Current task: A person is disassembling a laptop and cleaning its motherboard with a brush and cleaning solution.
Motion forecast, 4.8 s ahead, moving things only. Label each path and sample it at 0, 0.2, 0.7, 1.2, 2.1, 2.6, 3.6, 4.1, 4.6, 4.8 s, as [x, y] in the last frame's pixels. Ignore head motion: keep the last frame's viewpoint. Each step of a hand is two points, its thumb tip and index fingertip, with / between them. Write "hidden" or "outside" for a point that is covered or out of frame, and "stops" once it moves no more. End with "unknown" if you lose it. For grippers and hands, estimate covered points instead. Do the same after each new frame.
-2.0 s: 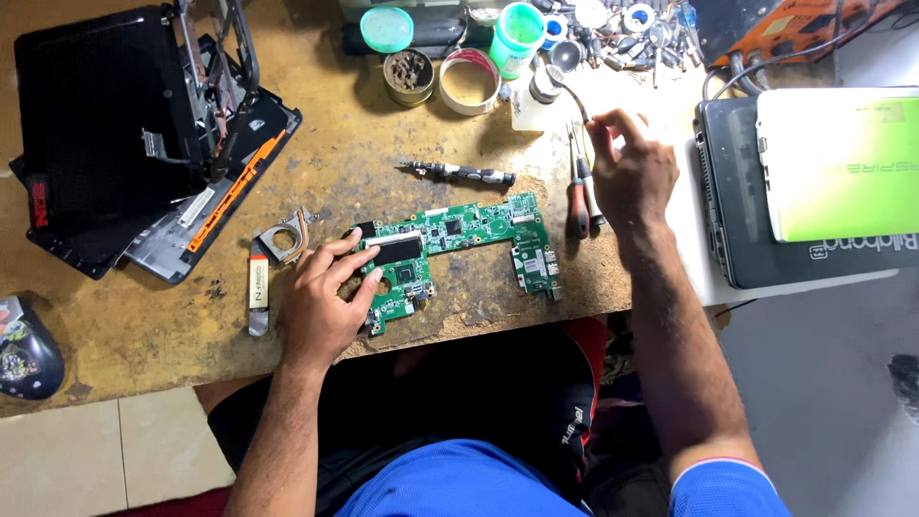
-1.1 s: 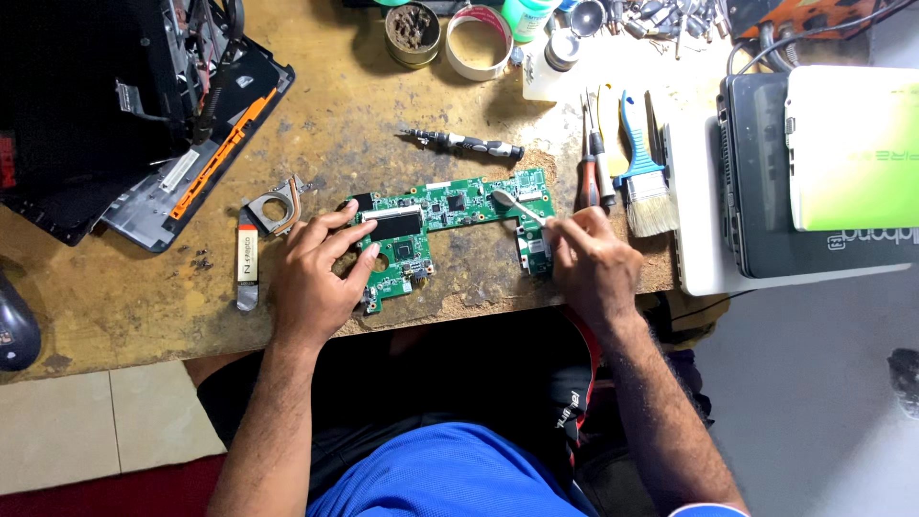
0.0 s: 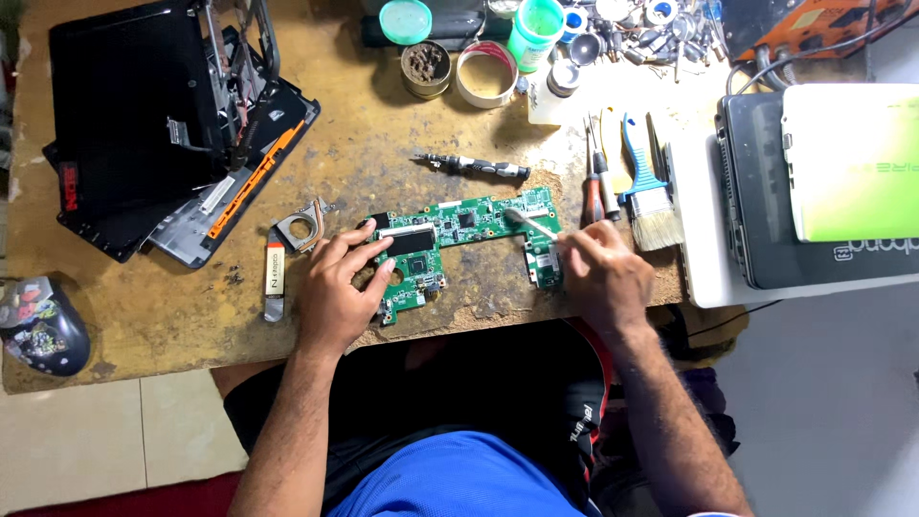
white toothbrush: [553, 237] [520, 240] [524, 243] [555, 252] [590, 273] [574, 229] [560, 239] [591, 181] [550, 228] [548, 253]
right hand: [567, 243]/[565, 254] [534, 247]/[526, 252] [538, 257]/[530, 260] [571, 255]/[572, 265] [596, 286]/[595, 289] [578, 237]/[576, 239] [571, 248]/[567, 255] [589, 189]/[595, 187] [559, 228]/[553, 227] [561, 250]/[558, 257]

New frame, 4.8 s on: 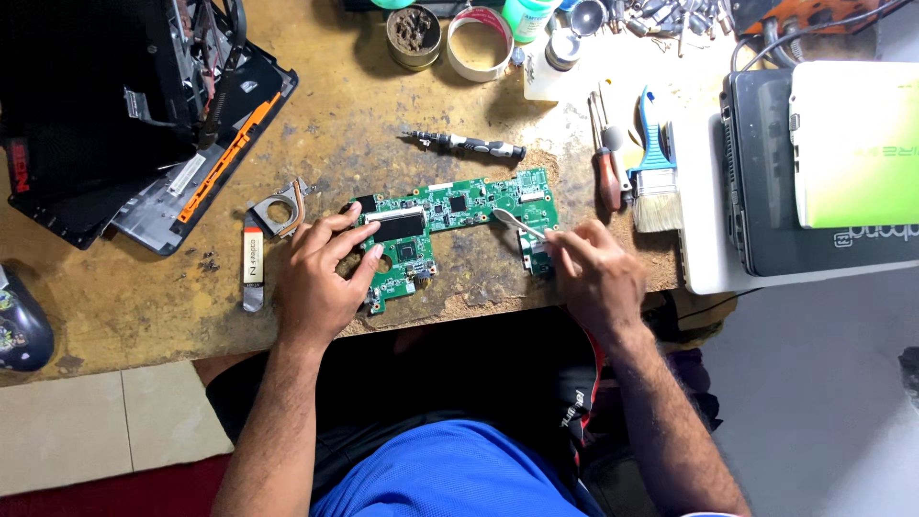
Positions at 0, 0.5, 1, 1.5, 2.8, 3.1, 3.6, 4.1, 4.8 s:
white toothbrush: [544, 238] [492, 237] [482, 238] [479, 214] [599, 172] [591, 185] stops
left hand: [380, 245]/[381, 226] [378, 246]/[379, 227] [380, 246]/[381, 225] [381, 247]/[381, 225] [381, 246]/[379, 225] [380, 247]/[378, 225] [359, 240]/[364, 229] [369, 250]/[351, 264] [307, 234]/[285, 210]
right hand: [558, 235]/[554, 243] [508, 243]/[500, 242] [508, 246]/[498, 243] [493, 228]/[485, 233] [600, 185]/[606, 177] [589, 182]/[598, 168] [550, 226]/[533, 236] [521, 219]/[531, 222] [522, 219]/[532, 218]

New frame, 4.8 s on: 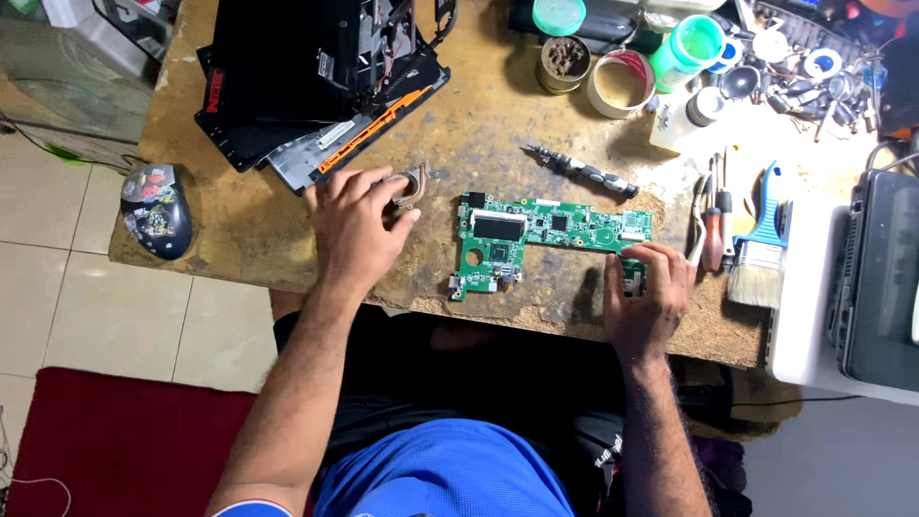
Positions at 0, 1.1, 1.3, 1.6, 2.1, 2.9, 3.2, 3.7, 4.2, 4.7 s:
heatsink with copper pipe: [404, 188] [483, 253] stops
small bottle of cleaning solution: [684, 122] [684, 122] [684, 122] [684, 122] [684, 122] [771, 114] [768, 113] [758, 115] stops
round bottle cap: [740, 83] [740, 83] [740, 83] [740, 83] [708, 105] [804, 93] [800, 96] [793, 98] stops
left hand: [414, 211]/[402, 184] [480, 273]/[477, 222] [480, 270]/[476, 225] [478, 269]/[474, 227] [478, 270]/[474, 229] [479, 271]/[475, 230] [475, 272]/[475, 229] [466, 260]/[467, 229] [459, 250]/[464, 231] [461, 245]/[464, 231]
right hand: [615, 252]/[626, 253] [614, 254]/[626, 251] [647, 223]/[652, 218] [760, 71]/[774, 51] [705, 93]/[706, 98] [774, 105]/[794, 80] [749, 111]/[782, 64] [512, 271]/[515, 249] [515, 260]/[519, 258] [513, 253]/[518, 252]

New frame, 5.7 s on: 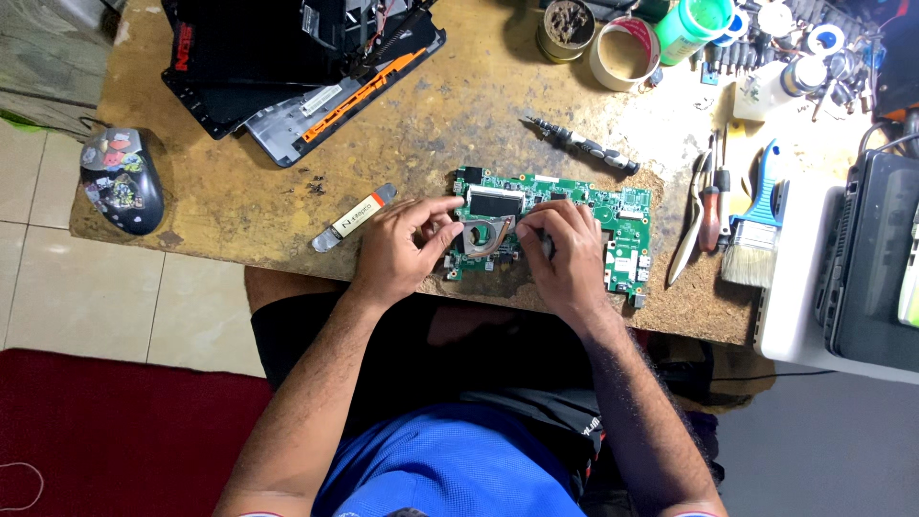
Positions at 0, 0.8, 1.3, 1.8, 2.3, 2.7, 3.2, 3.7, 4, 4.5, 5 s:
black and silver precision screwdriver: [582, 145] [582, 145] [582, 145] [582, 145] [582, 145] [582, 145] [580, 141] [582, 229] [574, 235] [549, 239] [530, 233]
left hand: [459, 223]/[461, 206] [466, 231]/[464, 203] [463, 225]/[463, 208] [462, 228]/[462, 206] [461, 229]/[461, 211] [474, 236]/[474, 218] [483, 246]/[484, 229] [481, 249]/[494, 235] stops
right hand: [520, 225]/[522, 230] [500, 241]/[510, 217] [495, 235]/[498, 219] [494, 237]/[499, 220] [495, 235]/[498, 222] [500, 237]/[498, 225] [597, 161]/[606, 147] [576, 223]/[571, 225] [555, 233]/[563, 230] [545, 235]/[552, 237] [524, 234]/[530, 228]

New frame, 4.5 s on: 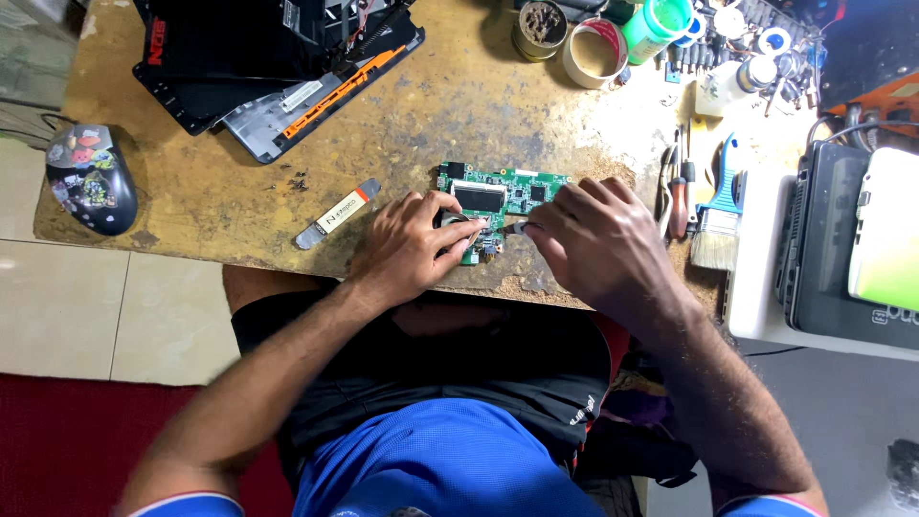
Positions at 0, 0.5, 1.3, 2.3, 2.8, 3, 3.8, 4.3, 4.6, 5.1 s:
black and silver precision screwdriver: [534, 228] [516, 223] [508, 225] [513, 220] [507, 226] [510, 222] [504, 209] [478, 208] stops
left hand: [466, 243]/[475, 230] [468, 244]/[475, 230] [464, 242]/[479, 228] [465, 243]/[480, 228] [463, 244]/[477, 229] [464, 245]/[476, 229] [463, 243]/[461, 233] [467, 237]/[462, 225] [489, 217]/[486, 202] [485, 216]/[476, 195]
right hand: [531, 225]/[537, 228] [511, 224]/[516, 219] [514, 214]/[517, 205] [513, 229]/[498, 205] [513, 221]/[506, 205] [512, 227]/[501, 208] [506, 211]/[503, 202] [492, 209]/[488, 198] [490, 199]/[475, 169] [487, 194]/[472, 172]

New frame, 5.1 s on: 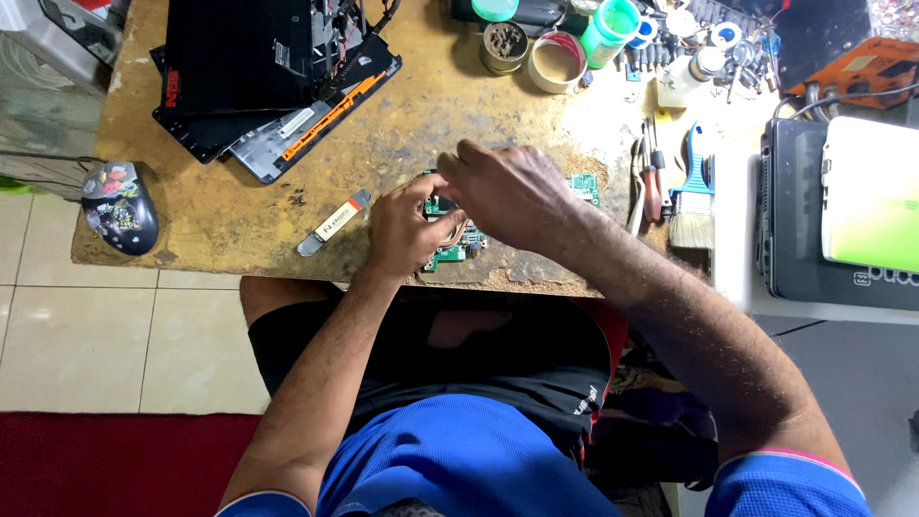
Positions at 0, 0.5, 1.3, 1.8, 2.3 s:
black and silver precision screwdriver: [451, 196] [448, 192] [452, 199] [466, 197] [592, 129]
left hand: [467, 214]/[458, 195] [439, 229]/[430, 209] [469, 226]/[445, 166] [442, 219]/[425, 184] [310, 136]/[316, 130]
right hand: [463, 190]/[448, 171] [456, 185]/[450, 183] [468, 200]/[455, 190] [475, 195]/[477, 189] [601, 135]/[598, 121]

